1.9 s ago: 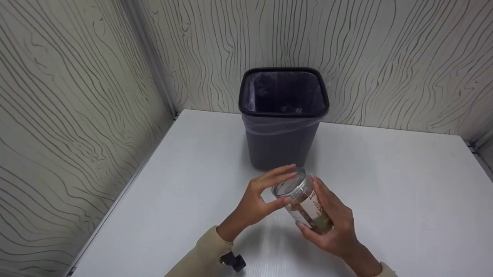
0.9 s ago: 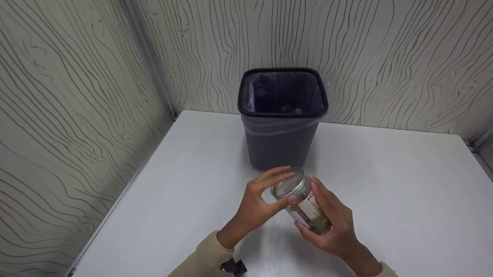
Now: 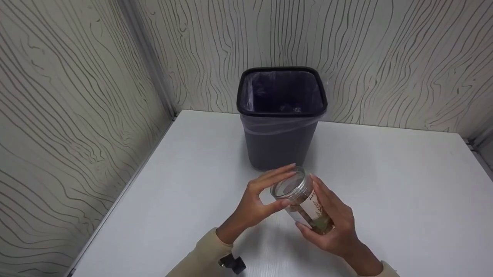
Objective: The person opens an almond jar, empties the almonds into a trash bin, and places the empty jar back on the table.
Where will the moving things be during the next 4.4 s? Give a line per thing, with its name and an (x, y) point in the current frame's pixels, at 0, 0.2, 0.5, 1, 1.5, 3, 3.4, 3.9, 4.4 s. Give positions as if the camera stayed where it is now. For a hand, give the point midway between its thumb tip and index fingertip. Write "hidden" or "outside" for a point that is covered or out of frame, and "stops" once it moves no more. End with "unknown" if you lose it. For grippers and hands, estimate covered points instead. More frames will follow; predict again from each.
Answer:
clear plastic jar lid: (289, 183) (288, 184) (287, 185) (287, 184) (286, 183) (278, 173) (271, 167) (269, 167) (266, 173)
left hand: (299, 193) (298, 194) (296, 195) (297, 194) (297, 194) (288, 181) (279, 172) (273, 172) (269, 174)

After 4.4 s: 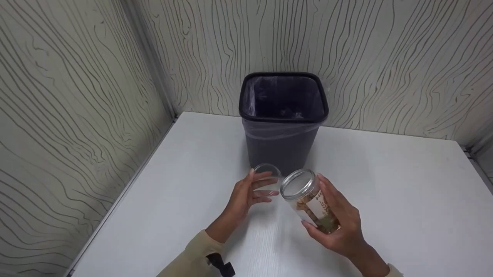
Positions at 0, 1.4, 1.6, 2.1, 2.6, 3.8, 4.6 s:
clear plastic jar lid: (267, 178) (268, 194) (268, 195) (269, 199) (270, 201) (269, 207) (270, 210)
left hand: (269, 179) (272, 193) (271, 194) (270, 196) (271, 196) (270, 203) (267, 200)

